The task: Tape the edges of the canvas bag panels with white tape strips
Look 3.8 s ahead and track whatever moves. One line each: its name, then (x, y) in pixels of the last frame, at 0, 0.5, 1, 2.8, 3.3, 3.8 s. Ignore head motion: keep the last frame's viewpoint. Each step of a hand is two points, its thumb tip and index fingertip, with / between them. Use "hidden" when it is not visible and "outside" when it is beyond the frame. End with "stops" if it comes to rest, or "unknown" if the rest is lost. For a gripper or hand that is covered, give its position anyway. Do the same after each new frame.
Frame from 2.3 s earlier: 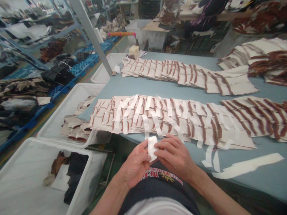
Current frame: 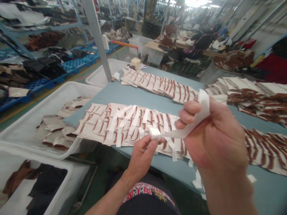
white tape strip: (155, 133) (150, 141) (146, 145) hidden hidden (142, 162)
white tape strip: hidden hidden hidden (188, 169) (187, 156) (183, 147)
left hand: (158, 139)/(164, 142) (146, 144)/(150, 139) (138, 146)/(146, 139) unknown
right hand: (202, 90)/(195, 109) (188, 136)/(169, 146) (145, 145)/(139, 140) (194, 165)/(188, 167) (190, 152)/(186, 152) (184, 147)/(184, 144)

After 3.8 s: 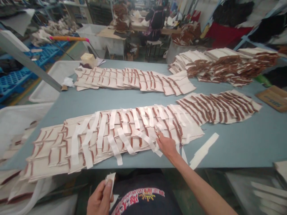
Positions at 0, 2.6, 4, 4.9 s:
white tape strip: (110, 184) (24, 214) (49, 187) (25, 209)
cream canvas bag panel with brown lining: (34, 155) (34, 155) (23, 164) outside
left hand: (113, 181)/(111, 195) (10, 207)/(49, 190) (28, 169)/(30, 168) outside

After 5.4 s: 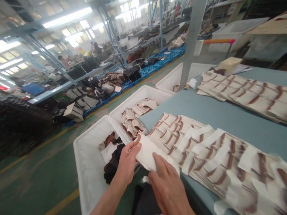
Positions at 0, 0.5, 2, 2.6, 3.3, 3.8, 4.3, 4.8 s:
white tape strip: (146, 179) (169, 208) outside outside outside outside (161, 207) (163, 197)
cream canvas bag panel with brown lining: (152, 155) (160, 213) outside outside outside outside outside (140, 211)
left hand: (143, 143)/(144, 142) (128, 163)/(141, 169) (159, 198)/(157, 204) (152, 191)/(146, 205) (143, 202)/outside (154, 200)/outside (152, 192)/(138, 208) (151, 200)/(148, 209)
right hand: (153, 177)/(153, 182) (179, 206)/(172, 205) outside outside outside (156, 214)/outside (156, 200)/outside (158, 190)/(163, 204)

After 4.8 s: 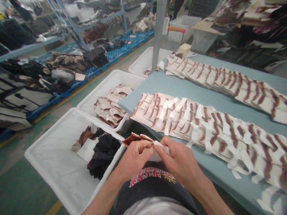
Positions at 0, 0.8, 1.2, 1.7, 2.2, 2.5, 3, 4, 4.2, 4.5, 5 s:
white tape strip: (161, 148) (161, 148) (162, 149) (160, 150) (161, 149) (160, 147) (160, 145) (155, 147) (159, 147) (160, 150) (162, 170)
cream canvas bag panel with brown lining: (152, 153) (155, 156) (155, 158) (154, 158) (154, 156) (153, 154) (150, 143) (148, 143) (149, 143) (150, 147) (153, 161)
left hand: (155, 150)/(154, 158) (152, 147)/(145, 156) (152, 143)/(153, 153) (153, 147)/(146, 157) (153, 145)/(146, 155) (152, 144)/(146, 154) (153, 148)/(156, 152) (151, 149)/(157, 152) (153, 150)/(159, 151) (156, 144)/(156, 148) (153, 139)/(155, 139)
right hand: (156, 144)/(162, 153) (157, 147)/(163, 155) (158, 148)/(164, 155) (156, 150)/(162, 157) (156, 147)/(162, 155) (156, 146)/(162, 153) (156, 143)/(163, 150) (154, 145)/(160, 149) (157, 149)/(161, 150) (157, 151)/(162, 156) (194, 177)/(192, 178)

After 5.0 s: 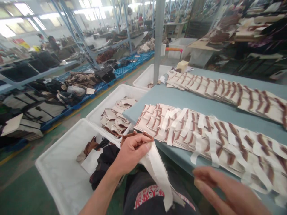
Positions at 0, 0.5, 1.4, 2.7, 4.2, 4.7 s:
white tape strip: (160, 173) (168, 195) (171, 185) (177, 211) hidden hidden
cream canvas bag panel with brown lining: (152, 164) (171, 186) (174, 168) (167, 160) (181, 191) (172, 201)
left hand: (152, 144)/(154, 144) (160, 159)/(162, 171) (162, 161)/(172, 156) (161, 181)/(151, 188) (174, 162)/(176, 170) (168, 170)/(167, 182)
right hand: (190, 182)/(190, 184) (153, 162)/(161, 157) (169, 150)/(175, 161) (175, 168)/(177, 176) (181, 169)/(186, 165) (168, 176)/(179, 173)

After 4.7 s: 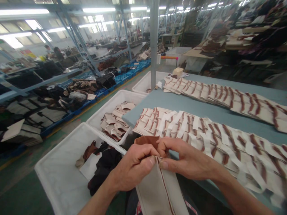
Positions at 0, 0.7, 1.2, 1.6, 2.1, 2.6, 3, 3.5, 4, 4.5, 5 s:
cream canvas bag panel with brown lining: (159, 182) (172, 195) (173, 198) (171, 198) (165, 192) (160, 184) (158, 178) (154, 167) (149, 162) (144, 158) (133, 163)
left hand: (157, 158)/(156, 169) (170, 168)/(162, 176) (161, 170)/(159, 179) (162, 168)/(157, 178) (146, 160)/(149, 168) (149, 160)/(150, 161) (147, 154)/(154, 156) (147, 146)/(143, 154) (148, 145)/(139, 153) (132, 149)/(123, 155) (126, 143)/(117, 149)
right hand: (156, 163)/(167, 162) (166, 164)/(172, 167) (171, 172)/(175, 173) (165, 171)/(174, 171) (160, 161)/(163, 165) (157, 162)/(164, 162) (156, 153)/(163, 158) (160, 147)/(156, 154) (151, 143)/(152, 151) (152, 151)/(154, 147) (147, 152)/(154, 157)

